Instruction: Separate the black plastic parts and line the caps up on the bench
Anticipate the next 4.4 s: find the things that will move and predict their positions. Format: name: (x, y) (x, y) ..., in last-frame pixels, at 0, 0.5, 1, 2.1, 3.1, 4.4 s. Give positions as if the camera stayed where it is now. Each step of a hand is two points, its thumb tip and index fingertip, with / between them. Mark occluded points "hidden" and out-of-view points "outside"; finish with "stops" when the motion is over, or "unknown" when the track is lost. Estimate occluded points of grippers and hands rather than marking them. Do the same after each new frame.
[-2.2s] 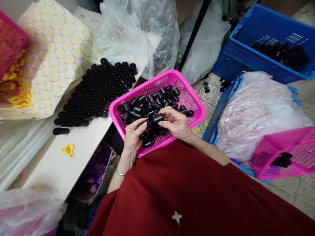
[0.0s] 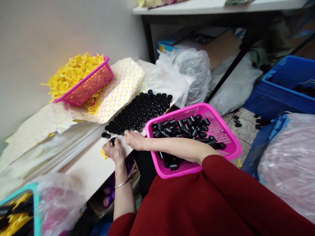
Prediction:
black plastic cap: (113, 141) (114, 138) (116, 135) (118, 135) stops
right hand: (129, 138)/(128, 139) (131, 139)/(129, 141) (200, 126)/(194, 124) (203, 133)/(203, 125) (199, 141)/(194, 132) (196, 127)/(190, 122)

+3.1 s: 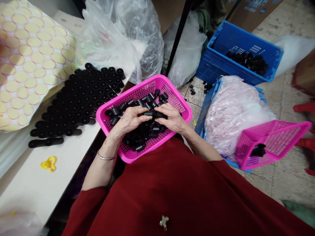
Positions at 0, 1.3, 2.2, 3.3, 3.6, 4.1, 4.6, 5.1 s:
black plastic cap: (149, 114) hidden (68, 141) stops
black plastic cap: hidden hidden hidden hidden (104, 115) (95, 127) (97, 133) (107, 137)
right hand: (156, 118)/(150, 111) (154, 105)/(147, 101) (148, 113)/(147, 106) (138, 112)/(137, 106) (147, 113)/(146, 109) (134, 138)/(128, 141) (138, 130)/(138, 130) (128, 133)/(126, 127)

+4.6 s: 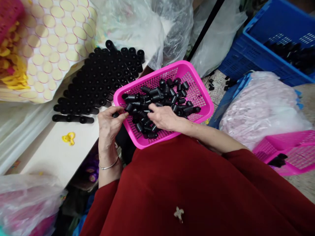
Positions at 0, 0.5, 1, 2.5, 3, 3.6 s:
black plastic cap: (116, 115) (126, 120) (151, 120) hidden (49, 120) (49, 120)
left hand: (128, 113)/(126, 110) (140, 118)/(139, 111) (160, 124)/(157, 119) unknown
right hand: (152, 118)/(152, 119) (144, 119)/(142, 113) (167, 93)/(163, 105) (160, 102)/(160, 104) (152, 105)/(152, 107) (158, 108)/(157, 96)

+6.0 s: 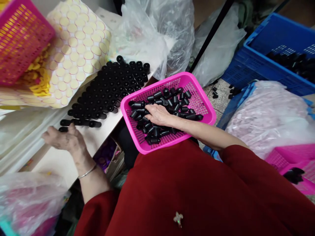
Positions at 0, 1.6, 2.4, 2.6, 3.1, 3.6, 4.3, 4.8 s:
black plastic part: hidden hidden (189, 105) (188, 107) (186, 109) (186, 111) (186, 111) (180, 108)

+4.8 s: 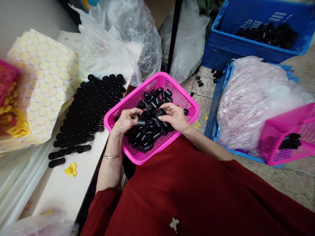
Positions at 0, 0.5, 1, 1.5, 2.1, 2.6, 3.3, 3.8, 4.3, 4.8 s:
black plastic part: (160, 113) (155, 113) (154, 112) (150, 117) (149, 122) hidden hidden hidden hidden hidden
black plastic cap: (141, 123) (144, 125) (144, 124) (146, 126) (142, 127) (72, 159) (72, 155) stops
black plastic cap: hidden hidden hidden hidden hidden hidden hidden hidden (105, 157) (112, 151)
left hand: (144, 122)/(144, 115) (145, 124)/(146, 119) (145, 124)/(146, 119) (147, 124)/(147, 116) (149, 130)/(150, 124) (83, 152)/(73, 160) (83, 151)/(78, 158) (121, 144)/(117, 144) (109, 145)/(110, 141) (115, 138)/(125, 140)
right hand: (158, 118)/(161, 109) (152, 118)/(156, 109) (151, 117)/(156, 110) (148, 120)/(147, 114) (146, 129)/(145, 121) (156, 115)/(156, 113) (149, 133)/(146, 132) (145, 118)/(143, 119) (151, 134)/(148, 134) (146, 141)/(143, 135)

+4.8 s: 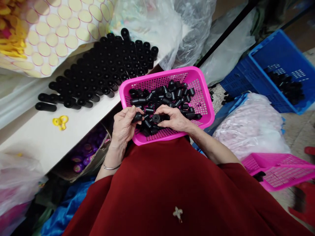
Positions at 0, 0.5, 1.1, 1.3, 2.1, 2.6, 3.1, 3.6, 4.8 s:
black plastic cap: (137, 117) (148, 115) (153, 115) (154, 114) (147, 110) (96, 108) (56, 106) stops
black plastic part: (158, 118) (163, 112) (165, 110) (164, 111) (157, 111) hidden hidden hidden hidden
yellow plastic piece: (61, 122) (61, 122) (61, 122) (61, 122) (61, 122) (61, 122) (57, 120) (71, 130) (71, 130)
left hand: (137, 106)/(140, 114) (147, 110)/(149, 110) (155, 110)/(155, 112) (153, 109)/(155, 110) (151, 113)/(148, 107) unknown
right hand: (157, 124)/(156, 118) (164, 114)/(164, 106) (162, 115)/(165, 105) (160, 116)/(164, 107) (152, 123)/(152, 108) (165, 113)/(165, 113) (155, 119)/(154, 118) (150, 126)/(148, 123) (167, 110)/(167, 107)

